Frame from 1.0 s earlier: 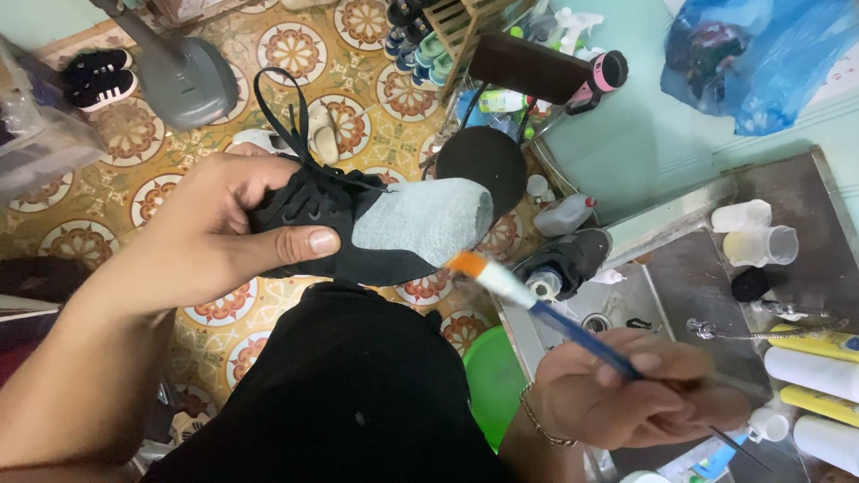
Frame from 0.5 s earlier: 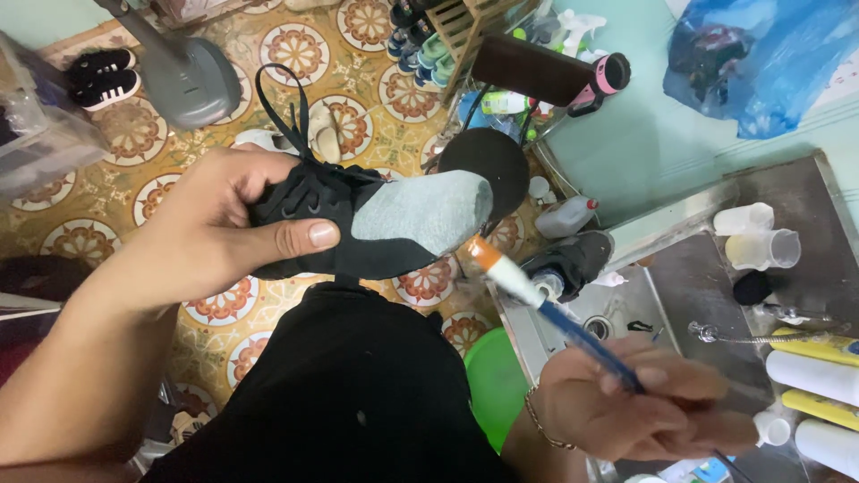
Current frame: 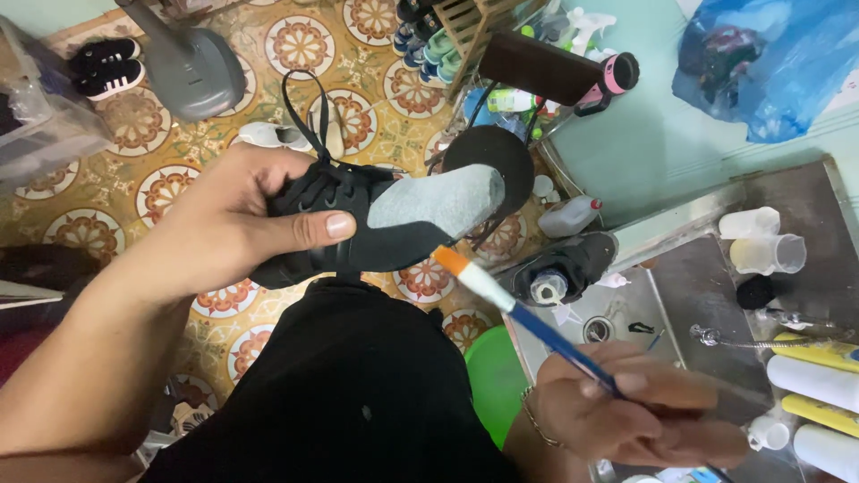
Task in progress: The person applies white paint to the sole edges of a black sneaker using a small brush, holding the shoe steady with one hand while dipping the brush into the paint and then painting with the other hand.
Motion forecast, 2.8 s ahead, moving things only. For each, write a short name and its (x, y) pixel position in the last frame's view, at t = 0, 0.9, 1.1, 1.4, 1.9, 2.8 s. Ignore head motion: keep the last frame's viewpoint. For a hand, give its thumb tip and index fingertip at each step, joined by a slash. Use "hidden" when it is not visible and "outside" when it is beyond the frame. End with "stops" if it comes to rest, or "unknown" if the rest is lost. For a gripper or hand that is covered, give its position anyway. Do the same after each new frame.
black sneaker with grey toe: (373, 220) (368, 237) (367, 236) (365, 242) (367, 244) (372, 221)
blue-handled paintbrush: (553, 338) (574, 273) (583, 293) (596, 280) (563, 318) (546, 309)
left hand: (343, 228)/(340, 233) (351, 212)/(352, 221) (351, 211)/(353, 222) (354, 218)/(351, 231) (349, 218)/(350, 230) (339, 189)/(362, 203)
right hand: (658, 390)/(678, 397) (672, 313)/(643, 315) (666, 333)/(644, 331) (683, 332)/(655, 336) (667, 359)/(654, 355) (627, 339)/(640, 354)

